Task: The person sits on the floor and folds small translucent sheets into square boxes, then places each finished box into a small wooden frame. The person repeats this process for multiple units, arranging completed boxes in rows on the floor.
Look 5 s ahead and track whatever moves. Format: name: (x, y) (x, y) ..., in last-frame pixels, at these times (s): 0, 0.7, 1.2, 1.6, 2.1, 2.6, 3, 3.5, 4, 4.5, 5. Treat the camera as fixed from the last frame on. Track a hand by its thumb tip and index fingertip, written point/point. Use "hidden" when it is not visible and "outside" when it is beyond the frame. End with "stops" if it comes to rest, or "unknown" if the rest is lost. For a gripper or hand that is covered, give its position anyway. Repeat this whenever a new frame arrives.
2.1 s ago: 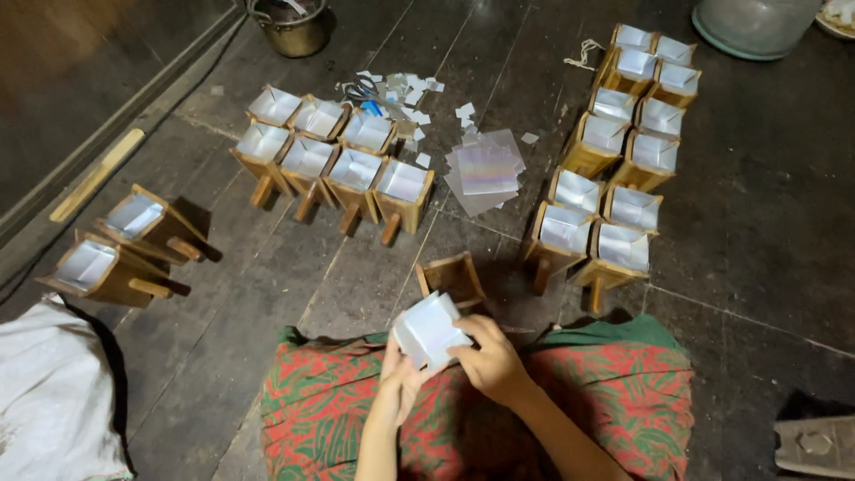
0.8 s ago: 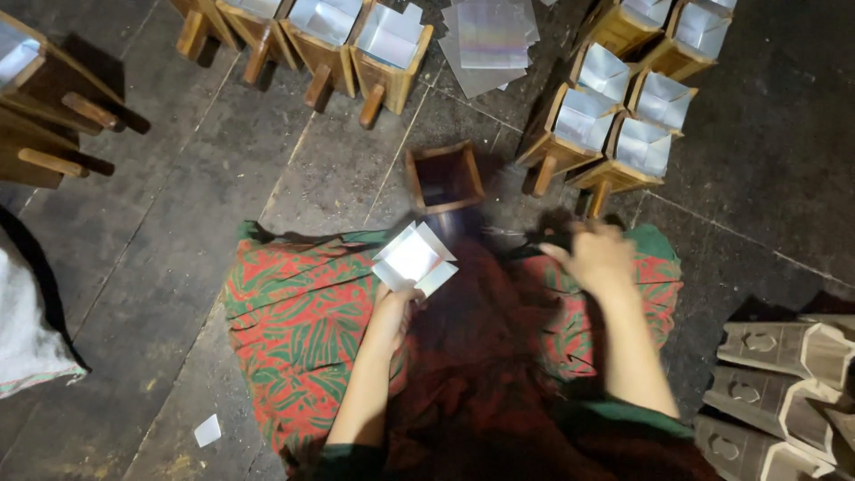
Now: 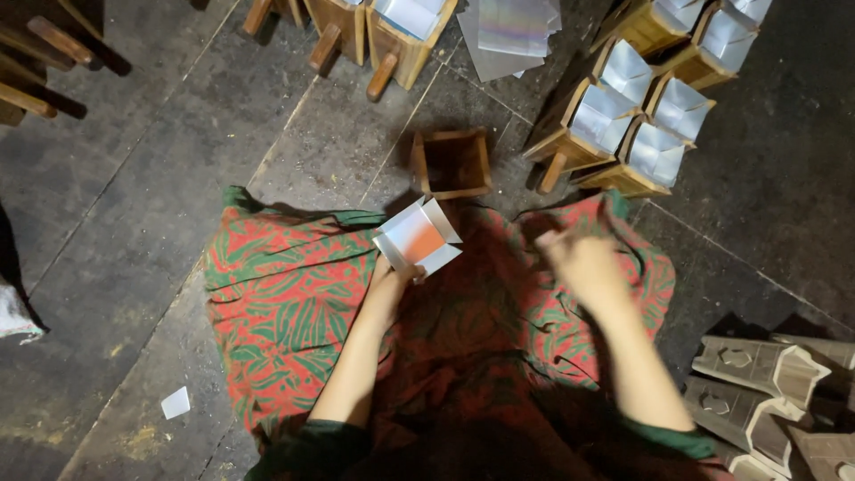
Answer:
folded translucent plastic sheet box: (418, 237) (425, 253) (434, 257) (443, 262) (446, 259) (445, 256) (447, 257) (442, 268) (458, 268) (445, 281) (422, 286)
left hand: (424, 271)/(417, 253) (414, 292)/(416, 267) (443, 288)/(432, 267) (458, 272)/(446, 256) (460, 264)/(451, 262) (459, 260)/(450, 258) (459, 259)/(446, 255) (452, 277)/(440, 265) (473, 292)/(448, 244) (449, 273)/(442, 269) (423, 281)/(412, 276)
right hand: (541, 241)/(558, 262) (511, 243)/(512, 242) (468, 269)/(475, 255) (486, 256)/(475, 256) (490, 254)/(491, 247) (487, 255)/(490, 250) (484, 257)/(489, 254) (513, 242)/(503, 240) (491, 256)/(496, 258) (491, 263)/(494, 261) (455, 254)/(461, 250)

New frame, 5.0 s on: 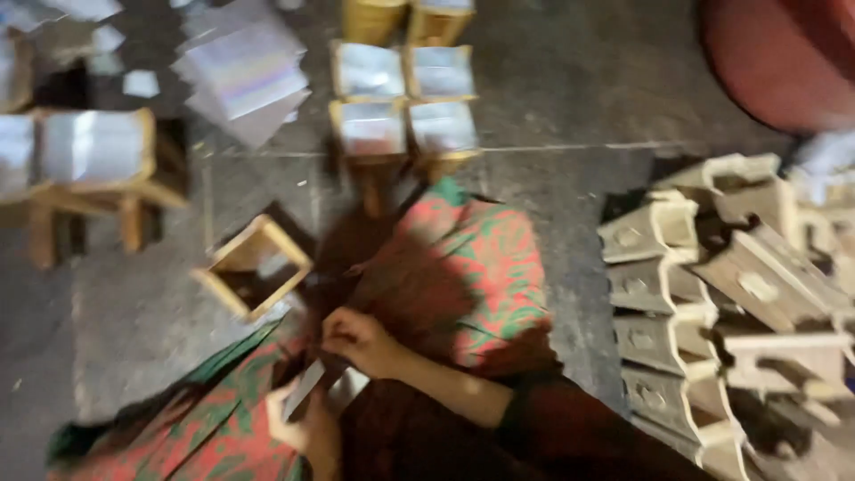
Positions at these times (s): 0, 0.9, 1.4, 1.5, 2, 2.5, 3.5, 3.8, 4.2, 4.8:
folded translucent plastic sheet box: (318, 387) (318, 379) (334, 370) (335, 373) (333, 397) (341, 378) (335, 393) (324, 391) (334, 381) (330, 379)
left hand: (316, 382)/(301, 386) (318, 365)/(308, 372) (325, 363)/(312, 362) (321, 367)/(313, 362) (320, 382)/(297, 374) (318, 363)/(297, 352) (302, 378)/(298, 364) (298, 375)/(287, 364) (309, 368)/(295, 357) (314, 366)/(295, 354)
right hand: (323, 343)/(327, 336) (329, 348)/(337, 330) (341, 333)/(356, 319) (355, 310)/(363, 300) (337, 373)/(338, 358) (361, 256)/(403, 246) (401, 251)/(399, 265) (383, 245)/(387, 261) (388, 198)/(394, 200) (368, 345)/(364, 309)

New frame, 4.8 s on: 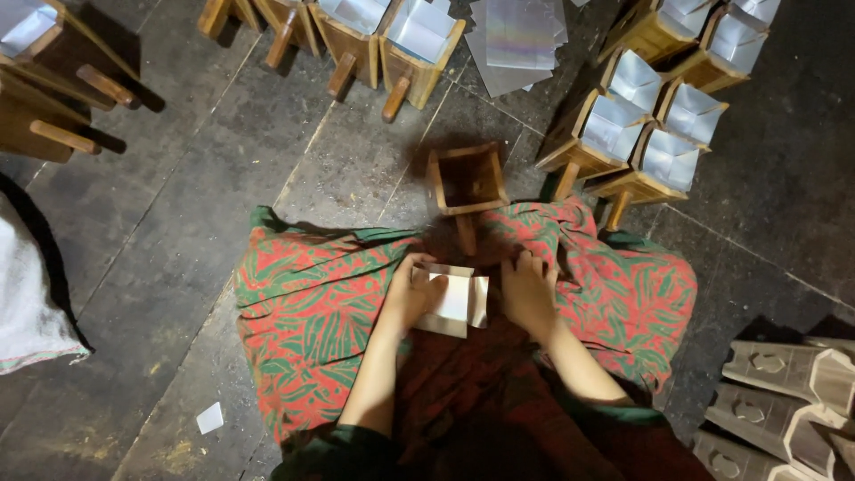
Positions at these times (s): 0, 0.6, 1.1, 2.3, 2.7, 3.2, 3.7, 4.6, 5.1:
folded translucent plastic sheet box: (452, 299) (461, 322) (466, 329) (462, 298) (461, 280) (459, 281) (461, 278) (457, 273) (435, 280)
left hand: (447, 281)/(437, 264) (460, 303)/(459, 292) (458, 306)/(460, 286) (466, 279)/(470, 252) (462, 301)/(443, 275) (487, 294)/(476, 287) (482, 286)/(470, 284) (473, 281)/(457, 276) (466, 281)/(441, 269)
right hand: (497, 293)/(509, 264) (508, 272)/(507, 269) (523, 264)/(515, 271) (488, 293)/(492, 292) (495, 285)/(499, 284) (504, 275)/(500, 269) (502, 274)/(500, 273) (502, 270)/(507, 275) (544, 247)/(543, 243)

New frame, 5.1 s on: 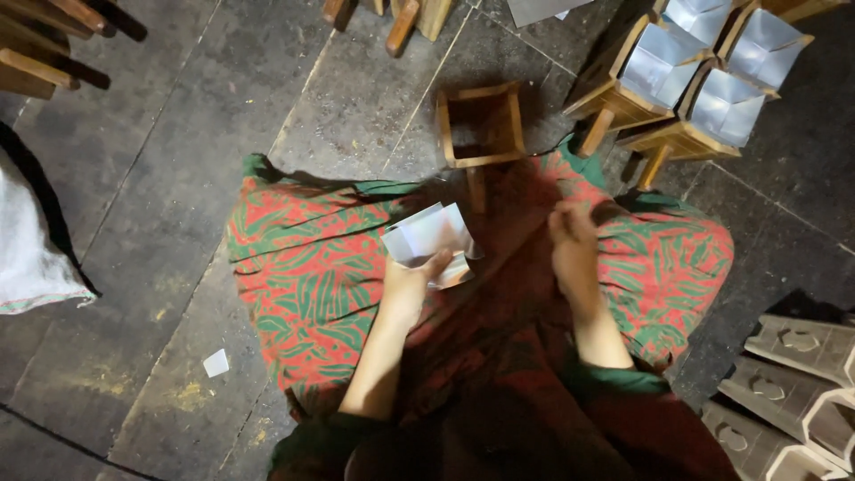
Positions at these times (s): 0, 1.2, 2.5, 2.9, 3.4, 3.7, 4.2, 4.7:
folded translucent plastic sheet box: (429, 242) (466, 246) (477, 277) (471, 286) (467, 282) (468, 278) (468, 276) (460, 301)
left hand: (461, 245)/(437, 230) (479, 257)/(458, 247) (470, 292)/(482, 268) (483, 279)/(478, 285) (476, 272)/(472, 278) (475, 266)/(471, 270) (475, 265)/(474, 265) (454, 273)/(455, 252)
right hand: (554, 209)/(553, 205) (506, 249)/(517, 252) (521, 254)/(510, 255) (525, 253)/(527, 256) (507, 255)/(517, 256) (503, 251)/(515, 250) (499, 253)/(520, 249) (530, 234)/(524, 233)

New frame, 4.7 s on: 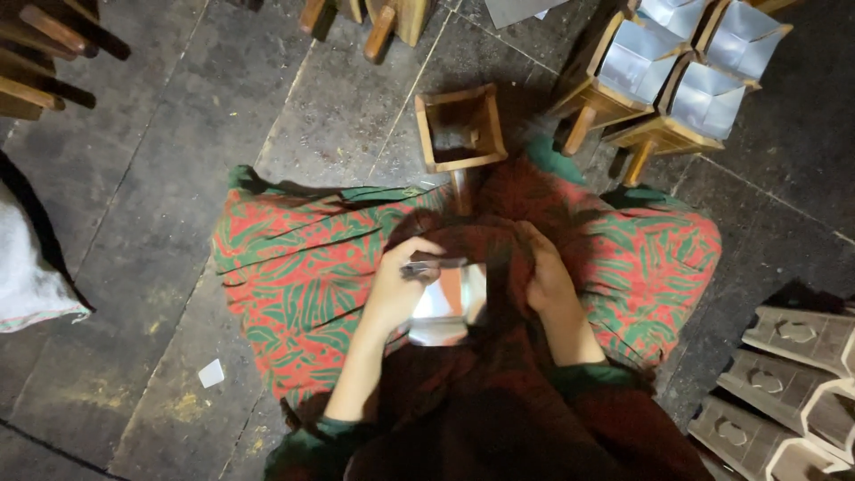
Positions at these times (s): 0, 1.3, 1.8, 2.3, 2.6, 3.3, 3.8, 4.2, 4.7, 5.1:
folded translucent plastic sheet box: (445, 299) (432, 262) (435, 256) (433, 258) (432, 258) (442, 279) (448, 276) (441, 288) (433, 297) (436, 285)
left hand: (439, 272)/(439, 251) (446, 272)/(439, 257) (451, 260)/(444, 261) (451, 261)/(440, 261) (453, 262)/(441, 260) (449, 288)/(436, 270) (439, 277)/(426, 259) (432, 298)/(434, 274) (453, 289)/(441, 290) (440, 284)/(428, 284)
right hand: (515, 230)/(509, 230) (487, 259)/(484, 258) (489, 245)/(488, 244) (480, 246)/(479, 247) (479, 248)/(482, 247) (476, 254)/(481, 244) (499, 252)/(491, 263) (508, 259)/(510, 254) (488, 265)/(500, 268) (492, 257)/(507, 247)

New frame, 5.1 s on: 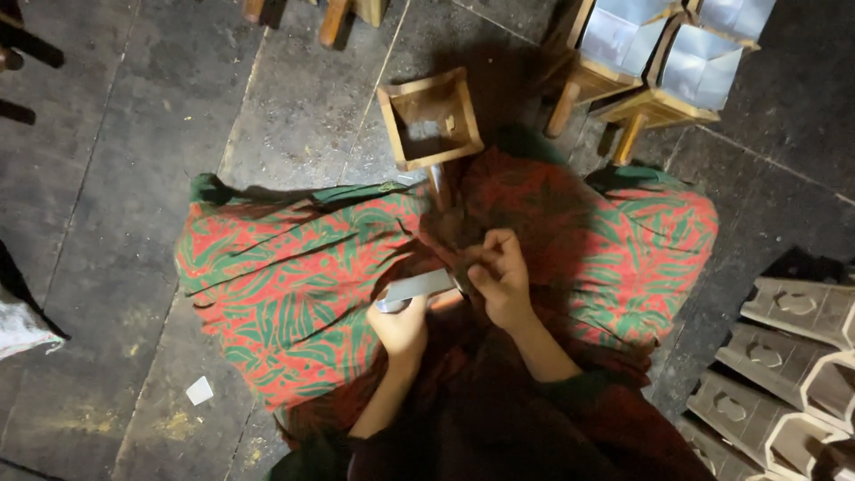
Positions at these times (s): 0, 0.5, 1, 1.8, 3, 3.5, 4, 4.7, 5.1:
folded translucent plastic sheet box: (421, 291) (420, 289) (422, 286) (422, 262) (416, 262) (415, 258) (413, 258) (434, 286) (435, 293)
left hand: (425, 289)/(413, 291) (423, 282)/(413, 285) (430, 278)/(420, 282) (377, 256)/(357, 233) (437, 272)/(419, 267) (435, 266)/(418, 263) (438, 269)/(418, 264) (438, 304)/(434, 294) (424, 285)/(416, 291)
right hand: (473, 265)/(489, 251) (466, 264)/(492, 249) (466, 249)/(486, 242) (468, 255)/(475, 260) (464, 248)/(456, 247) (468, 244)/(469, 249) (464, 249)/(476, 256) (469, 251)/(470, 249) (476, 251)/(465, 258)

